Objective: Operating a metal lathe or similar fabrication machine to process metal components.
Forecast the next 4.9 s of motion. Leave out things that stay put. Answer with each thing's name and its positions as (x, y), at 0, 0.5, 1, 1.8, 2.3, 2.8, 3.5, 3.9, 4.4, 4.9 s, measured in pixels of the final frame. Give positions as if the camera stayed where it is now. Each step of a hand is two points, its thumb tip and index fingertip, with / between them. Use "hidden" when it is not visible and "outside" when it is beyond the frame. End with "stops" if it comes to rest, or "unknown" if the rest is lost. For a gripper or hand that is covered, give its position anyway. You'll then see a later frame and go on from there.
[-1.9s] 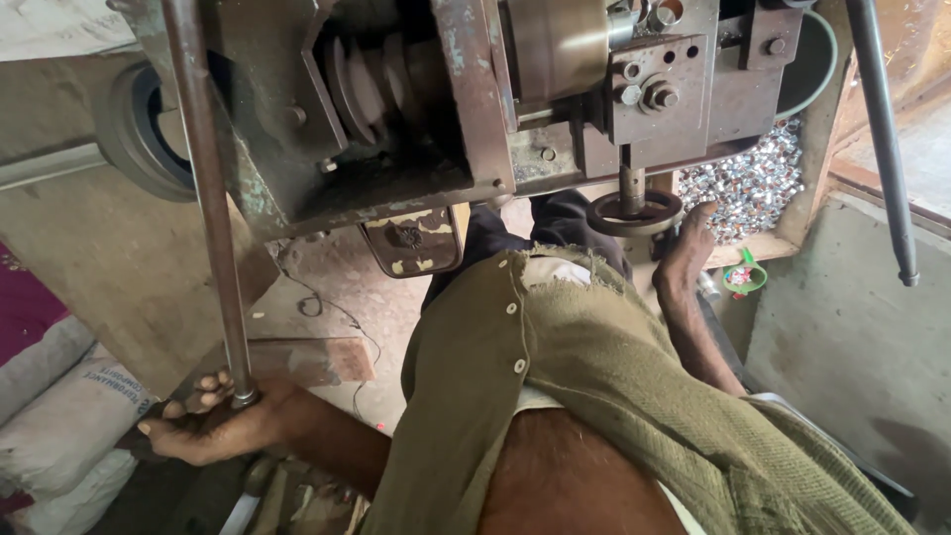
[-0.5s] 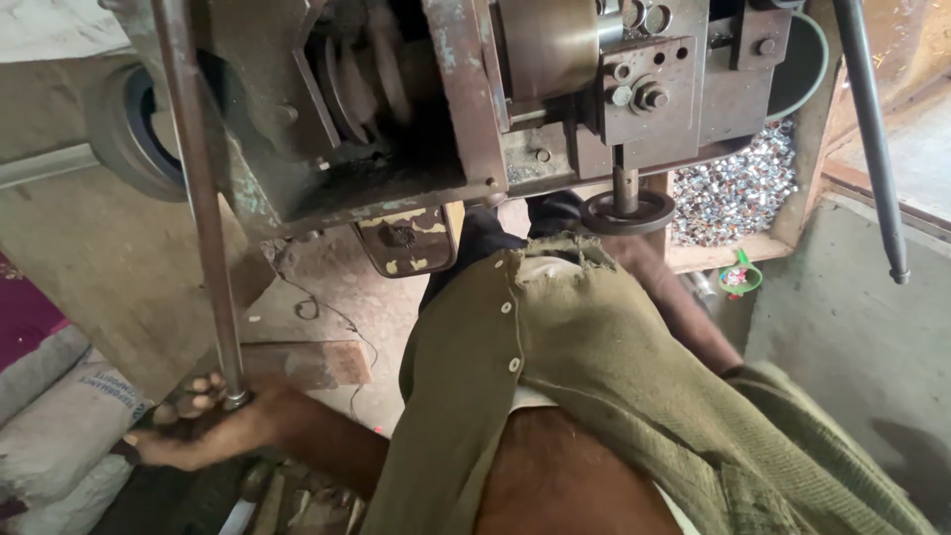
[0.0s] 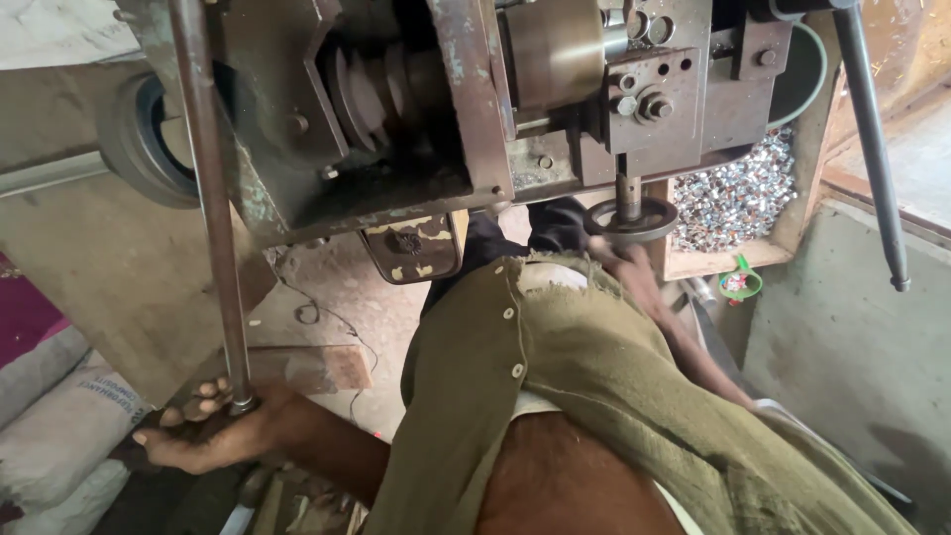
left hand: (155, 442)/(152, 424) (142, 451)/(173, 414) (148, 451)/(161, 419) (168, 445)/(164, 427) (148, 446)/(135, 437) (143, 455)/(169, 413) (166, 453)/(138, 422) (138, 441)/(169, 411) (180, 437)/(179, 424) (153, 456)/(143, 426)
right hand: (598, 241)/(604, 233) (698, 215)/(652, 220) (696, 208)/(664, 240) (600, 229)/(596, 227) (640, 232)/(632, 213) (675, 218)/(638, 221) (707, 210)/(668, 243) (598, 223)/(597, 223) (603, 226)/(599, 224) (640, 229)/(633, 220)

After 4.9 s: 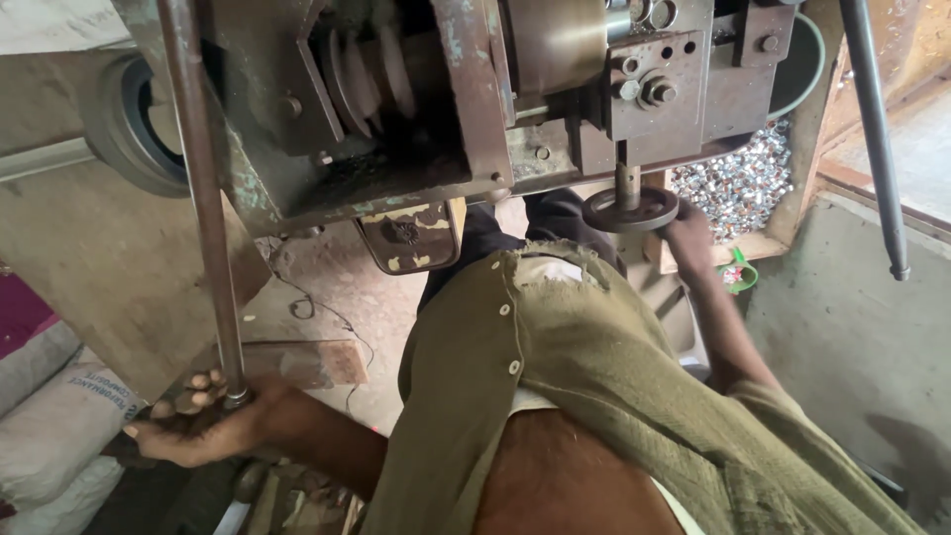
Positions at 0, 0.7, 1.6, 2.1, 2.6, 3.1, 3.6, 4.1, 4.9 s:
long steel lever with knob end: (204, 183) (204, 183) (189, 158) (204, 175) (245, 184) (287, 178) (291, 181) (289, 169) (277, 171)
dark metal handwheel: (629, 208) (630, 209) (634, 198) (628, 209) (613, 200) stops
small metal ring: hidden hidden hidden hidden hidden hidden (641, 23) (844, 108) (809, 216)
left hand: (150, 445)/(140, 415) (139, 437)/(165, 402) (180, 415)/(143, 404) (164, 428)/(176, 397) (277, 379)/(277, 365) (353, 354)/(337, 337) (353, 351)/(336, 343) (348, 344)/(334, 331) (342, 363)/(337, 346)
right hand: (643, 221)/(635, 213) (704, 202)/(657, 223) (612, 204)/(611, 197) (639, 222)/(628, 220) (653, 224)/(653, 211) (699, 6)/(715, 9) (661, 24)/(678, 14) (853, 127)/(823, 119) (821, 219)/(806, 215)

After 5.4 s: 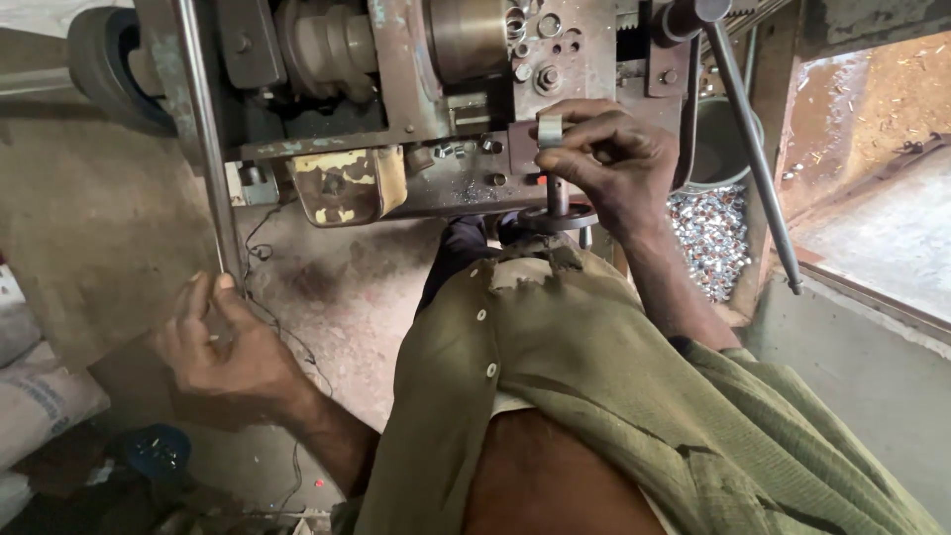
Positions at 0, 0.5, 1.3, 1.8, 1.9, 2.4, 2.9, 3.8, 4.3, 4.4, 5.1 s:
long steel lever with knob end: (204, 111) (215, 153) stops
small metal ring: (550, 131) (500, 190) (589, 168) (525, 182) (496, 196) (448, 234) (520, 159) (508, 173) (511, 180) (507, 179) (492, 217)
red plastic tube handle: hidden hidden hidden hidden hidden (663, 128) (654, 201) (572, 179) (570, 187) (570, 188) (539, 218)
left hand: (217, 275)/(202, 276) (494, 219)/(499, 157) (582, 196)/(587, 147) (512, 193)/(530, 165) (478, 197)/(506, 182) (418, 227)/(456, 221) (511, 182)/(504, 132) (509, 200)/(507, 159) (512, 203)/(510, 158) (515, 204)/(512, 157) (509, 246)/(497, 191)
right hand: (550, 158)/(562, 148) (507, 214)/(511, 190) (683, 176)/(706, 179) (639, 172)/(644, 160) (627, 158)/(636, 155) (635, 132)/(625, 137) (662, 223)/(662, 201) (579, 203)/(587, 178) (578, 211)/(584, 183) (579, 213)/(583, 182) (542, 233)/(544, 202)

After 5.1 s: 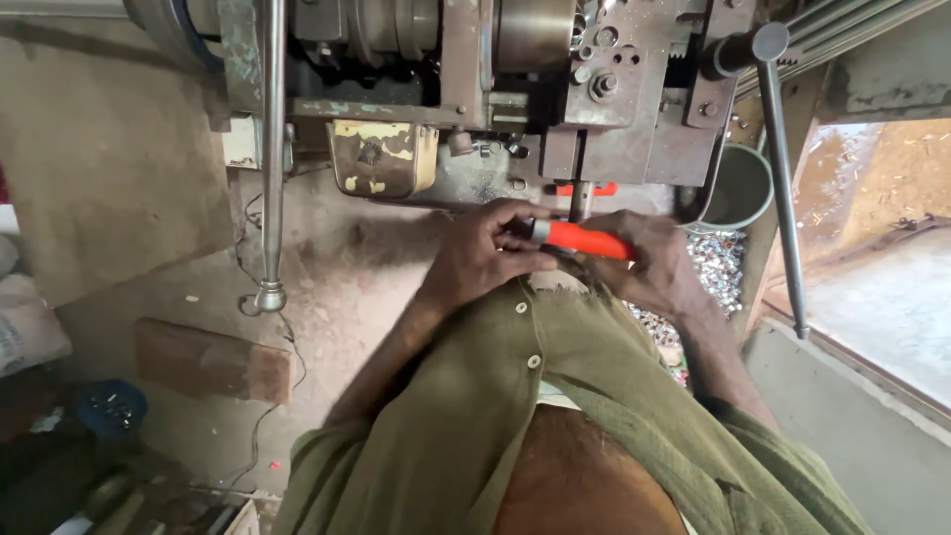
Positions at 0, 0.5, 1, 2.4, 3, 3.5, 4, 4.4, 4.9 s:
small metal ring: (539, 230) (569, 208) (557, 227) (564, 234) (569, 247) (565, 252) (517, 239) (507, 234) (494, 237)
red plastic tube handle: (582, 239) (590, 235) (584, 258) (601, 250) (596, 257) (592, 260) (638, 254) (660, 247) (651, 241)
left hand: (552, 262)/(548, 206) (546, 266)/(517, 170) (556, 250)/(552, 169) (571, 261)/(580, 211) (578, 273)/(576, 233) (571, 273)/(570, 241) (528, 264)/(533, 225) (513, 255)/(511, 223) (497, 236)/(502, 225)
right hand: (585, 255)/(592, 224) (602, 244)/(579, 229) (610, 241)/(568, 256) (588, 268)/(601, 227) (586, 275)/(594, 228) (589, 274)/(589, 238) (662, 239)/(621, 231) (691, 236)/(645, 215) (652, 230)/(648, 228)

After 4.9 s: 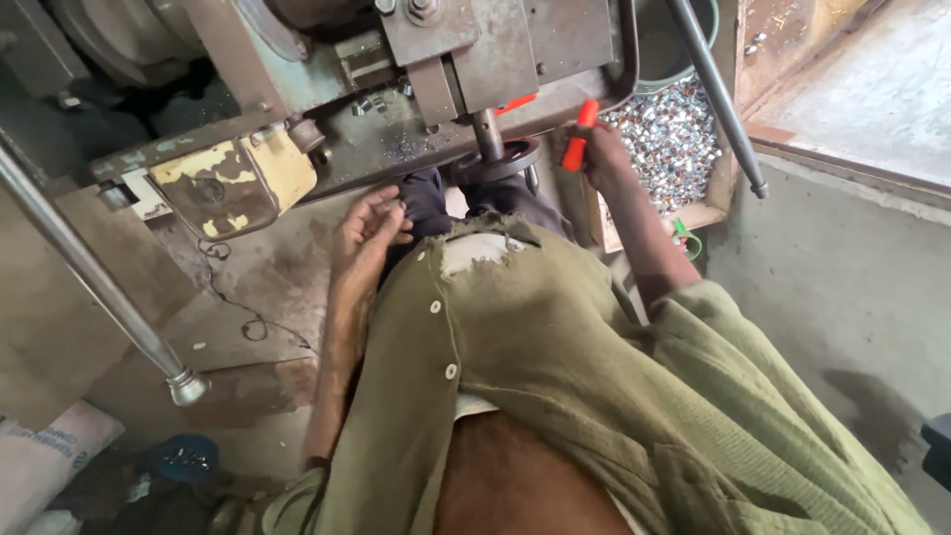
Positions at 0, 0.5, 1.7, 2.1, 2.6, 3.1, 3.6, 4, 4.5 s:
small metal ring: (391, 210) (407, 206) (378, 181) (371, 184) (376, 192) (378, 200) (429, 168) (434, 190) (442, 207)
red plastic tube handle: (508, 104) hidden (466, 186) (448, 182) (446, 186) (445, 188) (460, 186) (479, 196) (520, 199)
left hand: (393, 208)/(396, 192) (414, 216)/(406, 190) (362, 202)/(379, 154) (374, 206)/(366, 160) (374, 205)/(366, 168) (393, 226)/(374, 178) (418, 236)/(372, 158) (451, 223)/(431, 154) (459, 227)/(452, 195)
right hand: (575, 125)/(572, 123) (534, 100)/(533, 88) (507, 210)/(519, 168) (480, 208)/(489, 174) (473, 206)/(478, 179) (463, 201)/(470, 172) (498, 160)/(478, 169) (521, 159)/(481, 197) (520, 220)/(525, 198)

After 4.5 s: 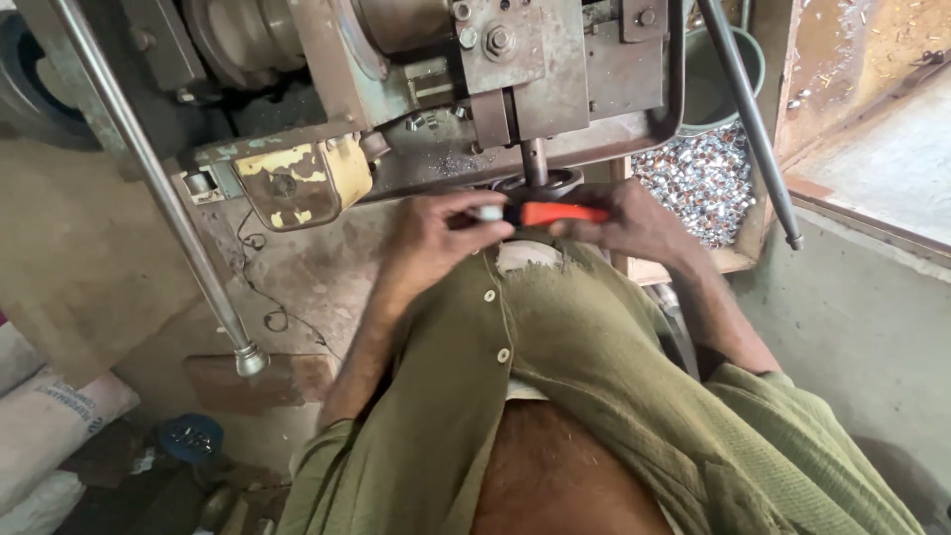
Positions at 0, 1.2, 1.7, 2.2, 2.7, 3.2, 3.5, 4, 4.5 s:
long steel lever with knob end: (149, 160) (149, 160) (149, 160) (149, 160) (149, 160) (113, 109) (74, 117) (62, 111) (97, 106)
dark metal handwheel: (538, 184) (538, 184) (538, 184) (538, 184) (545, 173) (562, 169) stops
small metal ring: (489, 213) (483, 181) (472, 180) hidden hidden hidden hidden hidden hidden
red plastic tube handle: (565, 214) (628, 152) (609, 111) stops
left hand: (503, 233)/(499, 202) (500, 196)/(478, 167) (494, 201)/(471, 164) (407, 257)/(405, 236) (147, 370)/(178, 316) (131, 322)/(124, 300) outside/(16, 308) outside (41, 332)/(26, 305)
right hand: (562, 235)/(567, 214) (617, 157)/(618, 156) (608, 163)/(605, 163) (616, 243)/(610, 239) (554, 210)/(554, 185) (521, 176)/(512, 178) (521, 173)/(531, 177) (512, 165)/(524, 168) (516, 166)/(521, 175)

